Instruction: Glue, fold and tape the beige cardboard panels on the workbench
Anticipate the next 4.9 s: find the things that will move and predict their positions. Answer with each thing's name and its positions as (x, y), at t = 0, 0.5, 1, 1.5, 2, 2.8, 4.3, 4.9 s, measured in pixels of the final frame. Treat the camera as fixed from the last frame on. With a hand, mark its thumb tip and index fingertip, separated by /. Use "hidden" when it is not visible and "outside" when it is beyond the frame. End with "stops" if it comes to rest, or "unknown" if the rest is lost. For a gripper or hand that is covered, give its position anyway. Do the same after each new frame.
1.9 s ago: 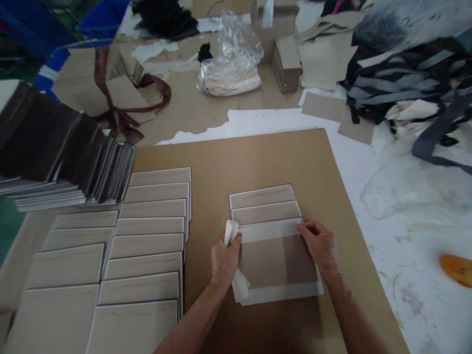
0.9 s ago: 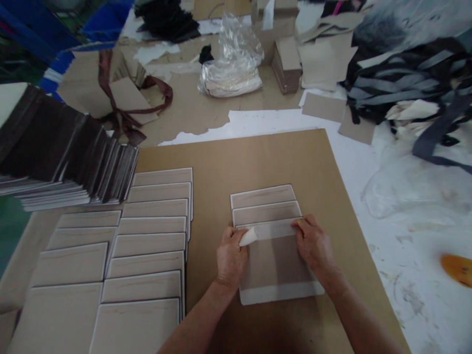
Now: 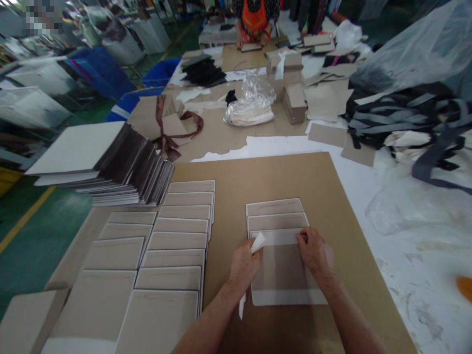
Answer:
bundle of white tape strips: (253, 252) (265, 285) (257, 265) (241, 245) (243, 225) (245, 226) (247, 226) (254, 225)
white tape strip: hidden hidden (282, 256) (278, 237) (278, 220) stops
left hand: (263, 251)/(267, 246) (281, 257)/(282, 263) (275, 263)/(269, 260) (255, 237)/(252, 239) (254, 221)/(251, 219) (252, 221)/(246, 218) (252, 220)/(249, 218) (250, 226)/(259, 220)
right hand: (300, 234)/(300, 236) (276, 248)/(283, 258) (303, 238)/(299, 241) (306, 232)/(308, 235) (302, 217)/(305, 222) (301, 218)/(305, 224) (301, 216)/(307, 220) (301, 216)/(295, 218)

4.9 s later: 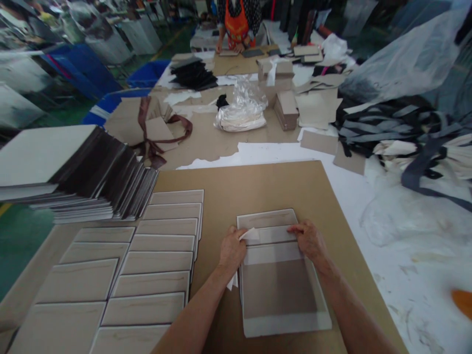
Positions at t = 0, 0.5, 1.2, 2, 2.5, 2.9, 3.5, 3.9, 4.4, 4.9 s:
bundle of white tape strips: (245, 240) (239, 273) (229, 249) (232, 226) (223, 248) (237, 266) (230, 230) (234, 227) stops
white tape strip: hidden hidden (268, 233) (270, 219) (271, 242) (274, 264) (269, 227) (269, 222) stops
left hand: (241, 242)/(251, 235) (246, 250)/(251, 257) (239, 236)/(239, 241) (241, 221)/(239, 226) (238, 234)/(235, 221) (256, 287)/(256, 269) (242, 228)/(240, 229) (242, 223)/(241, 224) (242, 223)/(238, 222) (242, 221)/(237, 221)
right hand: (295, 229)/(288, 231) (275, 244)/(272, 243) (294, 227)/(295, 230) (293, 216)/(295, 219) (273, 246)/(279, 253) (288, 252)/(294, 259) (291, 222)/(294, 224) (290, 217)/(293, 220) stops

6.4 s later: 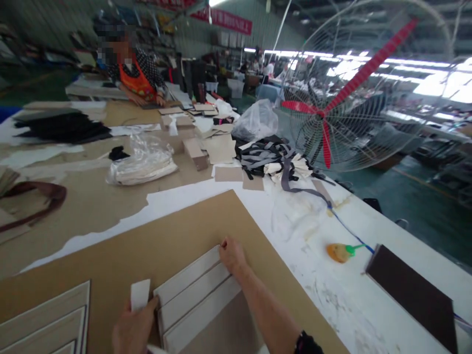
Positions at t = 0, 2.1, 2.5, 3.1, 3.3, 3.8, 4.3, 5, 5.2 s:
white tape strip: (189, 275) (199, 278) stops

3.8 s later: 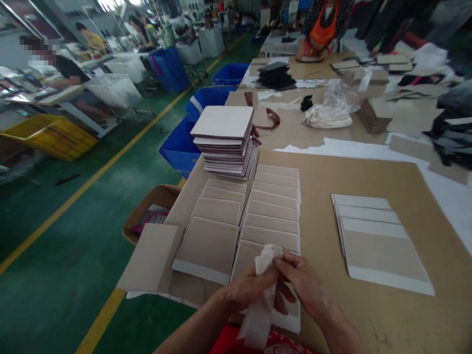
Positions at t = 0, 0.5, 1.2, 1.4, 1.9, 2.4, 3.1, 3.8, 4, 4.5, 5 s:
bundle of white tape strips: (263, 290) (259, 271) (234, 282) (228, 285) (226, 279) (230, 256) (234, 246) stops
white tape strip: hidden (276, 250) (265, 269) (260, 274) (261, 278) (268, 258) stops
left hand: (278, 269)/(288, 297) (275, 267)/(272, 272) unknown
right hand: (272, 260)/(264, 263) (283, 248)/(278, 256) (287, 269)/(290, 261) (277, 279)/(280, 264) (282, 275)/(283, 281) (292, 261)/(294, 267) (290, 258)/(294, 266) (291, 257)/(295, 265) (290, 256)/(294, 264) (290, 255)/(294, 263) (290, 255)/(297, 260)

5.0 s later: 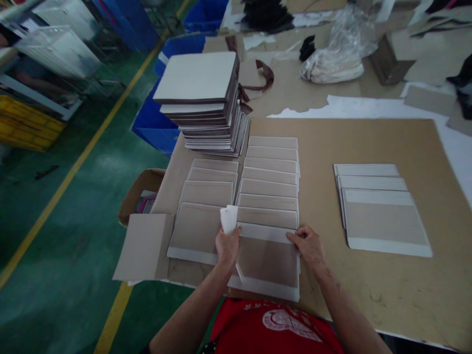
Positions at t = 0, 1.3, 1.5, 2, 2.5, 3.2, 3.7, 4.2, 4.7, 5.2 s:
bundle of white tape strips: (229, 228) (241, 260) (241, 258) (248, 251) (240, 236) (231, 219) (229, 214) stops
white tape strip: hidden (248, 247) (248, 259) (263, 244) (269, 234) (266, 216) (267, 214) stops
left hand: (240, 227)/(237, 228) (256, 254)/(254, 249) (257, 253)/(256, 251) (263, 249)/(261, 249) unknown
right hand: (288, 233)/(296, 237) (252, 236)/(258, 236) (254, 245)/(258, 247) (272, 234)/(272, 240) (292, 225)/(293, 228) (293, 221)/(296, 225) (292, 219)/(295, 225) stops

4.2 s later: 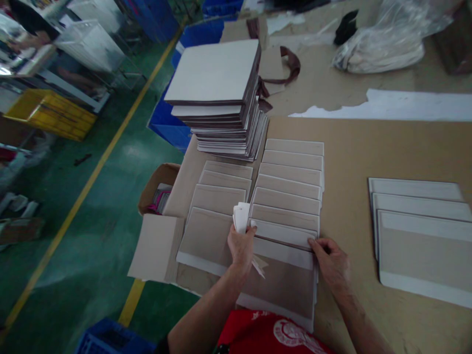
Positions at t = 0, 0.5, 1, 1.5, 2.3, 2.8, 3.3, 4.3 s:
bundle of white tape strips: (241, 226) (242, 225) (241, 225) (238, 224) (237, 228) (257, 247) (268, 254) (275, 248)
left hand: (255, 227)/(246, 224) (255, 227)/(247, 225) (254, 226)/(247, 225) (252, 225)/(245, 224) (249, 226)/(245, 227) (261, 232)/(269, 240) (286, 250)/(280, 255) (291, 244)/(286, 249)
right hand: (311, 239)/(314, 245) (310, 238)/(313, 245) (311, 237)/(312, 244) (311, 236)/(316, 241) (297, 238)/(295, 238) (287, 232)/(284, 230) (309, 223)/(305, 231) (311, 230)/(305, 224)

